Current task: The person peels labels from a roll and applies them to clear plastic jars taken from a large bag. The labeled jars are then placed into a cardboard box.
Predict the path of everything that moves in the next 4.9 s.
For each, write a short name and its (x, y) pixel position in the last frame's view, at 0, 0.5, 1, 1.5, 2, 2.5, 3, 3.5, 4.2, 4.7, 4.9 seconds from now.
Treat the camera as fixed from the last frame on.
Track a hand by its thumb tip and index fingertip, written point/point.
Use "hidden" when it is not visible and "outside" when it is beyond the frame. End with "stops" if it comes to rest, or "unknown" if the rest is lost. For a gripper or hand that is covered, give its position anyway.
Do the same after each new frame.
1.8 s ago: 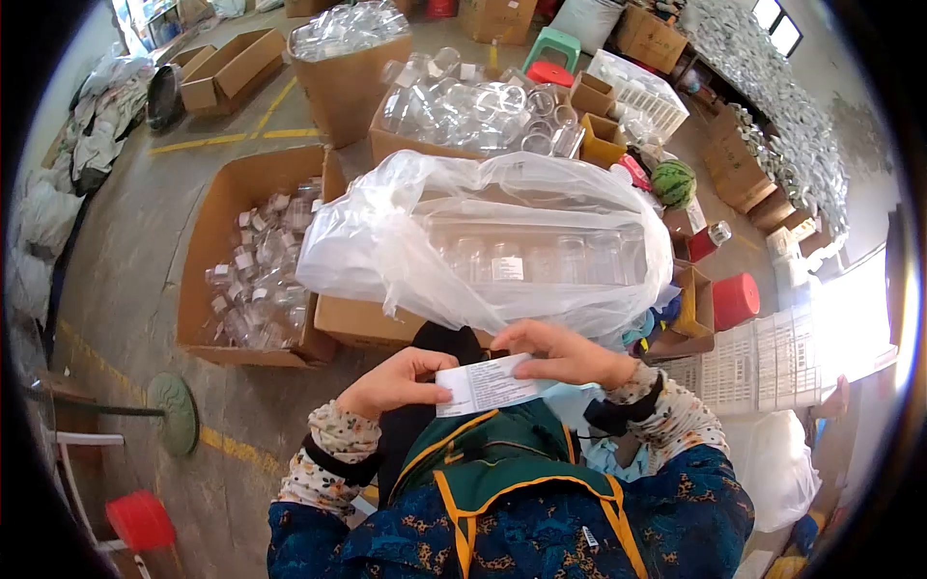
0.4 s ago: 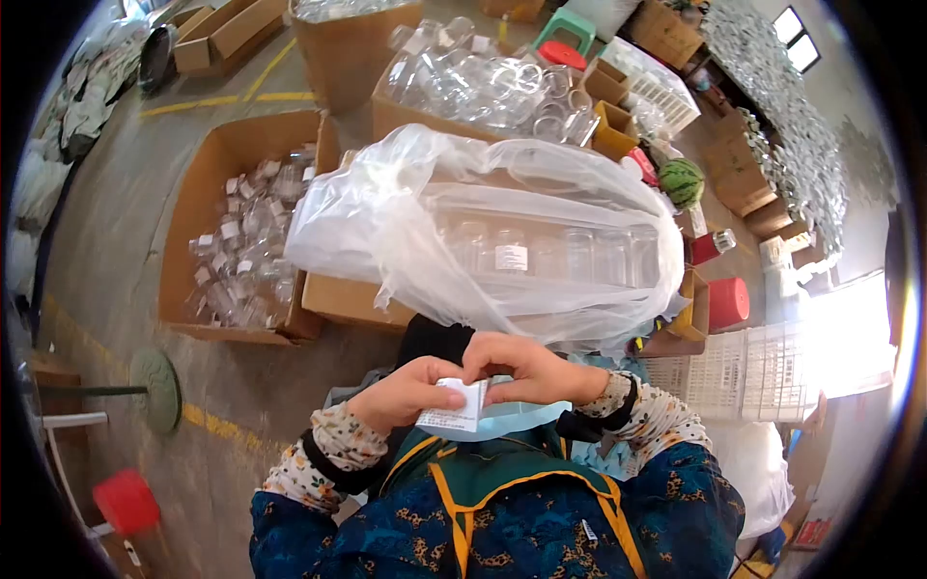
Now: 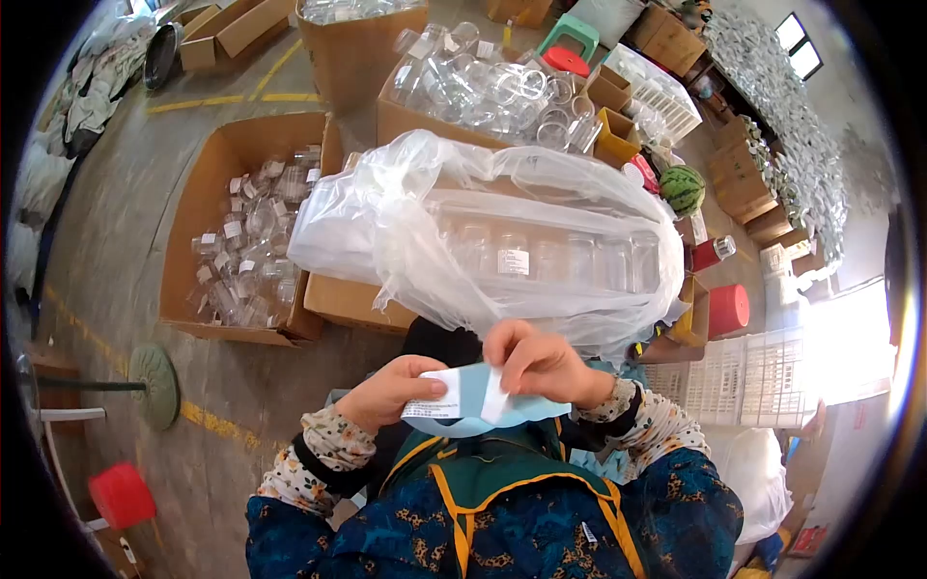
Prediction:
blue backing strip of labels: (466, 401) (461, 376) (446, 358) (430, 376) (455, 385) (386, 323) (376, 319) (426, 351) (470, 408) (481, 442) (494, 462)
large translucent plastic bag: (487, 240) (487, 240) (487, 240) (487, 240) (487, 240) (459, 241) (456, 242) (467, 259) (482, 264) stops
pair of clear plastic jars: (494, 253) (494, 253) (494, 253) (482, 253) (338, 84) hidden hidden hidden hidden hidden hidden
white printed label: (495, 395) (478, 244) (469, 247) (470, 262) hidden hidden hidden hidden hidden hidden hidden
white printed label: hidden hidden hidden hidden hidden hidden hidden hidden hidden (499, 436) (485, 450)
left hand: (442, 384)/(459, 382) (409, 373)/(421, 373) (401, 356)/(414, 357) (393, 364)/(406, 367) (430, 359)/(439, 337) (312, 258)/(325, 239) (317, 287)/(322, 257) (396, 331)/(405, 307) (463, 395)/(455, 388) (463, 449)/(460, 439) (482, 451)/(495, 438)
right hand: (509, 390)/(510, 387) (484, 244)/(473, 235) (480, 236)/(469, 218) (482, 248)/(488, 241) (398, 69)/(393, 72) (437, 226)/(435, 224) (388, 203)/(394, 203) (485, 250)/(487, 243) (523, 379)/(505, 360) (523, 426)/(496, 391) (514, 447)/(493, 437)

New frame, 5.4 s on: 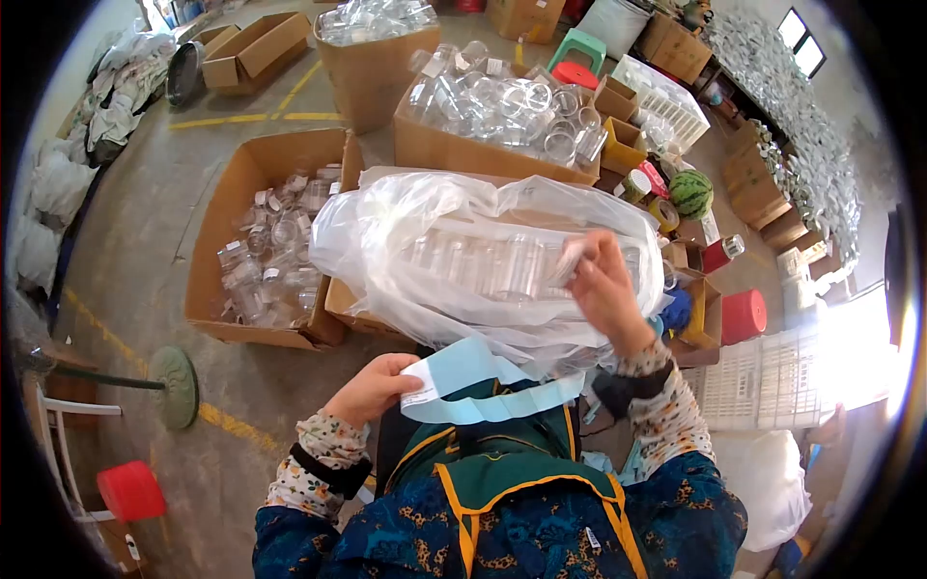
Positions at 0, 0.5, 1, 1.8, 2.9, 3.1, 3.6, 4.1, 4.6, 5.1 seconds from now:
blue backing strip of labels: (456, 373) (455, 390) (500, 389) (515, 432) (490, 385) (512, 389) (504, 412) (501, 406) (485, 376) (485, 370)
white printed label: (568, 262) (518, 258) stops
white printed label: hidden hidden (466, 384) (489, 423) (556, 266) stops
white printed label: hidden hidden hidden hidden hidden hidden (508, 405) (516, 387) (607, 254) (605, 265)
left hand: (421, 377)/(434, 374) (415, 386)/(425, 382) (474, 383)/(467, 372) (500, 425)/(507, 420) (461, 381)/(463, 384) (488, 389)/(478, 383) (477, 410)/(484, 400) (474, 398)/(487, 392) (449, 371)/(455, 370) (447, 366)/(452, 366)
right hand: (583, 261)/(585, 244) (528, 258)/(513, 246) (494, 314)/(483, 293) (519, 422)/(519, 410) (559, 275)/(550, 265) (538, 291)/(535, 287) (534, 397)/(518, 374) (521, 394)/(522, 382) (618, 251)/(606, 246) (609, 265)/(594, 233)

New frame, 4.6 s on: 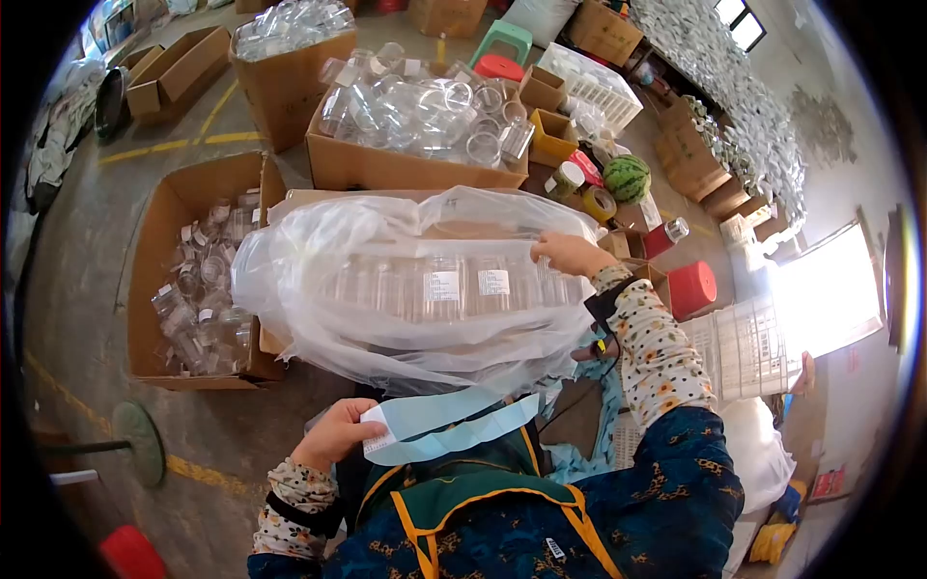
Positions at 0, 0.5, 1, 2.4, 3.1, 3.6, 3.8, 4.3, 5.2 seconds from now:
blue backing strip of labels: (423, 423) (422, 416) (416, 423) (396, 454) (434, 413) (415, 409) (413, 408) (418, 404) (368, 448)
clear plastic jar: (443, 289) (443, 289) (443, 289) (443, 289) (443, 289) (443, 289) (443, 289) (443, 289) (96, 247)
clear plastic jar: hidden hidden hidden (532, 283) (532, 283) (532, 283) (532, 283) (512, 281) (77, 308)
white printed label: hidden hidden hidden (387, 444) (517, 337) (516, 276) (520, 283) (514, 289) hidden
left hand: (384, 423)/(391, 420) (381, 417)/(387, 415) (375, 424)/(384, 421) (374, 449)/(384, 440) (396, 420)/(409, 413) (374, 412)/(383, 409) (373, 407)/(382, 404) (370, 410)/(381, 409) (347, 448)/(357, 444)
right hand: (553, 259)/(540, 255) (544, 272)/(525, 241) (503, 275)/(497, 255) (405, 433)/(373, 417) (530, 316)/(526, 306) (522, 278)/(515, 273) (523, 277)/(511, 262) (504, 277)/(493, 249) (199, 275)/(173, 238)

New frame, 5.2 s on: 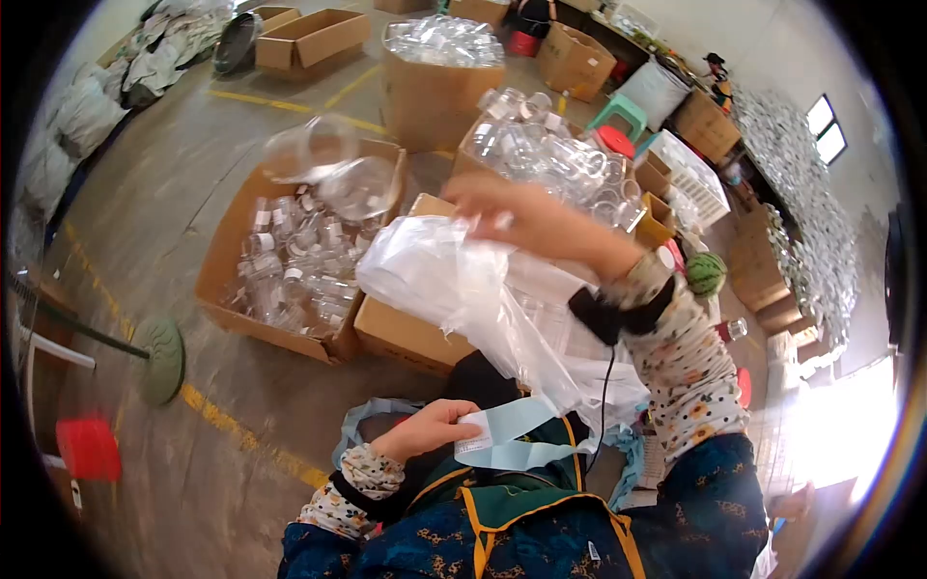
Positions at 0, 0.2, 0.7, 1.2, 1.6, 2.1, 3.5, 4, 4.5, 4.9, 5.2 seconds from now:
blue backing strip of labels: (500, 431) (505, 434) (570, 426) (597, 442) (593, 416) (540, 421) (528, 375) (553, 416) (577, 426) (589, 430) (593, 447)
large translucent plastic bag: (492, 304) (492, 304) (492, 304) (492, 304) (492, 304) (523, 312) (513, 302) stops
white printed label: hidden hidden (571, 415) (584, 428) (704, 280) hidden (564, 336) stops
left hand: (482, 428)/(487, 427) (493, 424)/(491, 421) (557, 419)/(557, 415) (604, 423)/(609, 422) (584, 389)/(581, 384) (512, 389)/(508, 387) (513, 325)/(513, 325) (540, 410)/(542, 413) (569, 421)/(560, 418) (576, 420)/(576, 418) (581, 431)/(589, 428)
right hand: (472, 232)/(448, 189) (489, 411)/(457, 364) (595, 412)/(583, 392) (624, 427)/(632, 413) (719, 289)/(722, 278) (680, 307)/(682, 287) (537, 379)/(534, 365) (598, 358)/(609, 341) (599, 381)/(590, 359) (619, 418)/(610, 397) (617, 438)/(609, 425)

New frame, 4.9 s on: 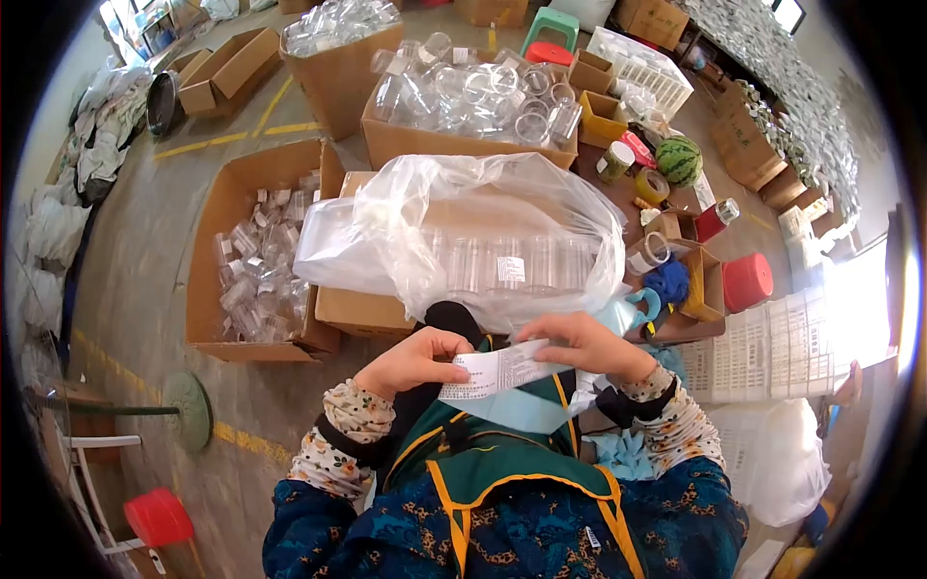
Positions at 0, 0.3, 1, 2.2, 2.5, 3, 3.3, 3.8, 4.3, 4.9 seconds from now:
blue backing strip of labels: (495, 379) (488, 402) (487, 396) (479, 355) (483, 352) (479, 383) (466, 400) (460, 371) (462, 375) (458, 362)
white printed label: (519, 363) (495, 385) (481, 376) (534, 253) (540, 260) stops
white printed label: hidden hidden hidden hidden hidden (483, 380) (457, 392) (496, 295) (452, 258) (462, 264)
left hand: (467, 372)/(473, 368) (471, 384)/(491, 377) (487, 373)/(494, 374) (447, 355)/(457, 356) (453, 351)/(462, 354) (458, 385)/(459, 381) (457, 390)/(465, 387) (433, 369)/(441, 370) stops
right hand: (540, 357)/(520, 334) (517, 388)/(493, 375) (499, 380)/(491, 360) (537, 245)/(527, 242) (541, 260)/(530, 246) (502, 370)/(478, 336) (483, 392)/(458, 367) (499, 274)/(501, 267) (460, 253)/(450, 246) (473, 257)/(472, 236)

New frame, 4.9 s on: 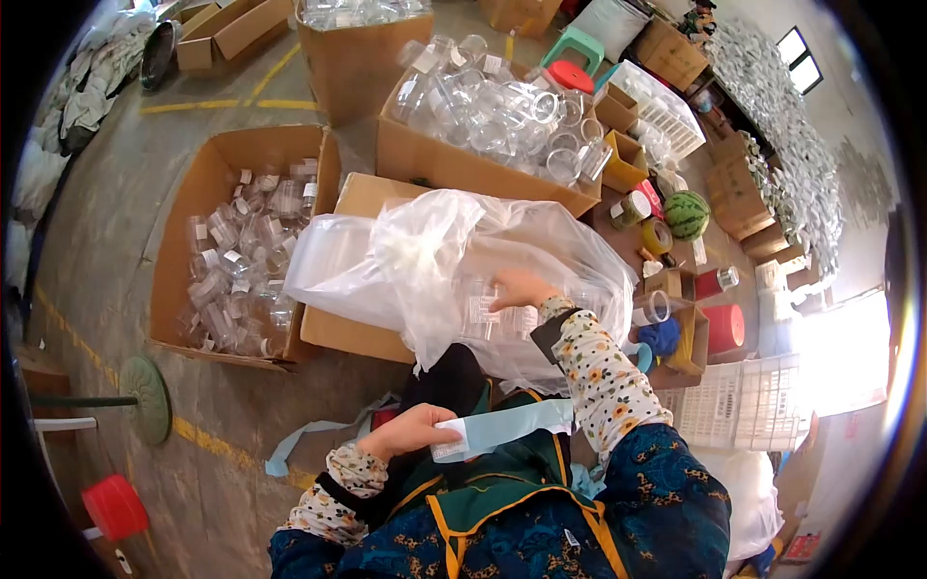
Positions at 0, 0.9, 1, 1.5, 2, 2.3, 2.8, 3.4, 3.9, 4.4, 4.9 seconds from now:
blue backing strip of labels: (485, 433) (484, 440) (487, 442) (481, 441) (493, 436) (519, 464) (512, 437) (498, 422) (489, 423) (475, 440) (463, 433)
pair of clear plastic jars: (500, 311) (211, 253) hidden hidden hidden hidden hidden hidden hidden hidden hidden
clear plastic jar: (558, 301) (558, 301) (558, 309) (414, 191) hidden hidden hidden hidden hidden hidden hidden
clear plastic jar: hidden hidden hidden hidden (585, 324) (585, 324) (585, 324) (585, 324) (581, 325) (197, 208) hidden
white printed label: hidden hidden hidden hidden (479, 435) (509, 458) (570, 412) (579, 311) (580, 325) hidden hidden
left hand: (460, 435)/(466, 434) (460, 445)/(461, 441) (459, 444)/(460, 440) (461, 444)/(458, 441) (461, 447)/(456, 436) (497, 457)/(503, 450) (497, 443)/(499, 440) (476, 428)/(477, 426) (466, 429)/(470, 428) (452, 445)/(457, 442) (440, 438)/(447, 439)
right hand: (493, 305)/(492, 279) (522, 273)/(517, 264) (541, 287)/(540, 272) (502, 196)/(489, 148) (507, 416)/(488, 395) (529, 454)/(505, 440) (590, 392)/(588, 391) (582, 304)/(577, 301) (586, 313)/(588, 298) (488, 240)/(485, 235) (407, 248)/(409, 243)

